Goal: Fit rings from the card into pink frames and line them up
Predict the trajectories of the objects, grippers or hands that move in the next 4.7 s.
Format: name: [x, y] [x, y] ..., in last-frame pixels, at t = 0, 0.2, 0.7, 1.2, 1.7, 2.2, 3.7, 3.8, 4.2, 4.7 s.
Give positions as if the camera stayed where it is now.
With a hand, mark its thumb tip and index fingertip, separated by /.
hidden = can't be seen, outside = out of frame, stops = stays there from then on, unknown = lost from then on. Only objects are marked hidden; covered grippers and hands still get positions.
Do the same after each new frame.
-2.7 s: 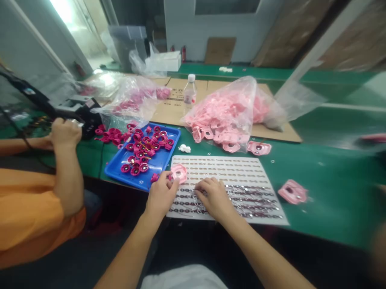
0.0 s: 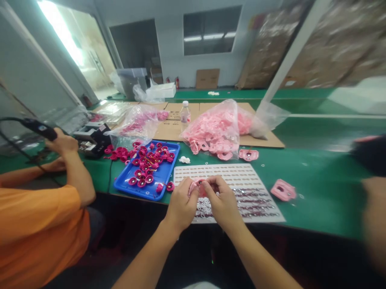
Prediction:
light pink plastic frame: [198, 188] [196, 190] [185, 202] [144, 201] [173, 195] [203, 198] [251, 198] [269, 193] [286, 188] [290, 179]
magenta ring piece: [170, 187] [170, 187] [170, 187] [171, 187] [191, 203] [212, 205] [260, 199] hidden hidden hidden
left hand: [197, 187]/[200, 194] [195, 189]/[198, 197] [179, 204]/[182, 195] [129, 200]/[140, 189] [160, 198]/[174, 185] [208, 206]/[211, 187] unknown
right hand: [209, 185]/[206, 186] [206, 185]/[205, 186] [185, 195]/[180, 193] [167, 189]/[165, 180] [189, 207]/[182, 194] [229, 209]/[225, 199] [258, 204]/[253, 190] [279, 194]/[266, 187] [294, 184]/[284, 181] [300, 167]/[299, 169]

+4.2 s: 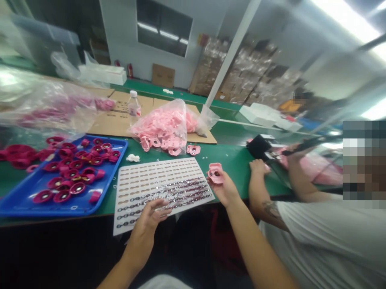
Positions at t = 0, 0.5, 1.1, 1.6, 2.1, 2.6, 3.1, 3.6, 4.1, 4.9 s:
light pink plastic frame: [215, 173] [218, 166] stops
light pink plastic frame: hidden hidden hidden hidden hidden hidden hidden hidden [154, 164] [145, 190]
small dark ring sticker: hidden hidden hidden hidden hidden [164, 182] [172, 179] [186, 181] [170, 169] hidden
left hand: [159, 210]/[164, 202] [156, 227]/[159, 216] [145, 225]/[149, 218] [146, 216]/[150, 212] [157, 179]/[163, 176] [161, 186]/[165, 185] [162, 180]/[160, 187] [149, 141]/[152, 140] [152, 163]/[153, 156] [145, 194]/[147, 180]
right hand: [218, 170]/[213, 168] [223, 157]/[222, 159] [185, 182]/[183, 182] [188, 171]/[185, 171] [178, 176]/[176, 173] [171, 184]/[168, 186] [179, 177]/[177, 184] [190, 181]/[189, 186] [179, 171]/[176, 175] [156, 181]/[152, 175]

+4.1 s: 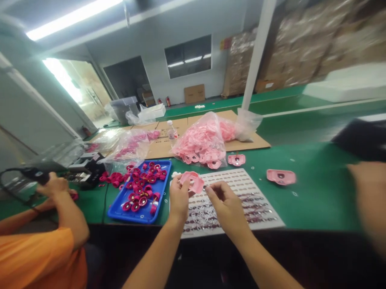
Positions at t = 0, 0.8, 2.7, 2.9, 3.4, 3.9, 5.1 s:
light pink plastic frame: [192, 182] [195, 204] [179, 214] [184, 211] [190, 213] [203, 216] [220, 212]
magenta ring piece: hidden hidden [172, 218] [179, 218] [191, 220] [211, 222] hidden
left hand: [189, 181]/[190, 174] [185, 212]/[185, 198] [159, 217]/[171, 206] [170, 216]/[176, 206] [186, 219]/[189, 206] [211, 226]/[206, 204] [235, 213]/[234, 209]
right hand: [213, 189]/[212, 193] [192, 199]/[189, 193] [176, 226]/[174, 214] [183, 226]/[181, 214] [197, 227]/[193, 216] [215, 232]/[211, 216] [241, 236]/[238, 211]

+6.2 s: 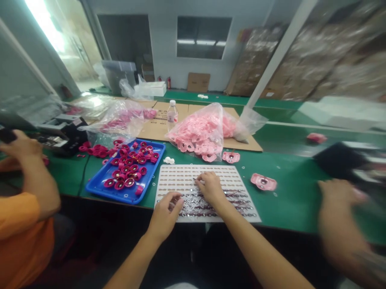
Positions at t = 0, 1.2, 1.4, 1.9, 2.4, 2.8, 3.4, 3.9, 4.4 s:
light pink plastic frame: hidden hidden hidden hidden [225, 196] [199, 202] [141, 211] [81, 218] [103, 210]
magenta ring piece: [139, 190] [139, 190] [139, 190] [139, 190] [139, 190] [139, 190] [139, 190] [138, 192] [148, 192]
left hand: [183, 203]/[184, 196] [210, 162]/[207, 162] [209, 153]/[207, 150] [192, 145]/[192, 143] unknown
right hand: [200, 180]/[200, 182] [239, 200]/[237, 203] [248, 208]/[244, 212] [263, 218]/[259, 222] [227, 193]/[222, 191] [210, 194]/[205, 189] [156, 197]/[154, 199] [127, 193]/[128, 185] [130, 197]/[132, 189]

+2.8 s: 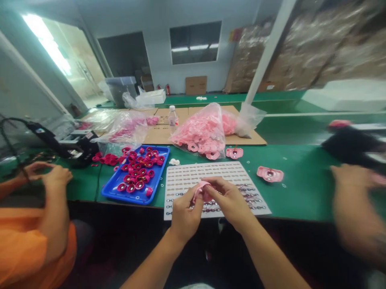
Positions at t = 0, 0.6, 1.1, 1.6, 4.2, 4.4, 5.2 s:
light pink plastic frame: [202, 191] [176, 206] [123, 218] [148, 207] hidden [262, 158] [264, 159]
left hand: [203, 196]/[205, 184] [169, 211]/[163, 189] [99, 219]/[111, 205] [129, 209]/[126, 198] [194, 205]/[194, 200] [195, 207]/[194, 199] [189, 210]/[190, 203]
right hand: [213, 185]/[208, 181] [164, 194]/[163, 196] [139, 193]/[139, 187] [142, 194]/[143, 188] unknown

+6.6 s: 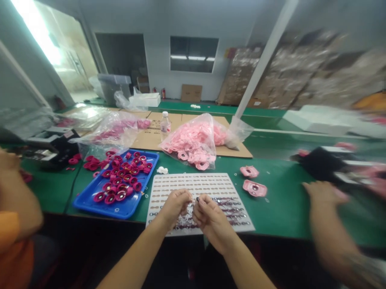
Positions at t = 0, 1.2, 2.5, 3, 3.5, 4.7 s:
light pink plastic frame: hidden [187, 180] [120, 212] [87, 227] [100, 220] [162, 237]
magenta ring piece: hidden hidden hidden [127, 192] [122, 186] [173, 235]
small dark ring sticker: [197, 199] [208, 200] hidden hidden hidden hidden
left hand: [191, 196]/[192, 202] [189, 180]/[188, 174] [126, 213]/[127, 200] [78, 227]/[97, 212] [90, 218]/[112, 205] [154, 226]/[174, 225]
right hand: [205, 200]/[204, 205] [212, 202]/[212, 206] [139, 191]/[137, 193] [125, 194]/[130, 188] [125, 189]/[126, 184] [182, 248]/[177, 232]

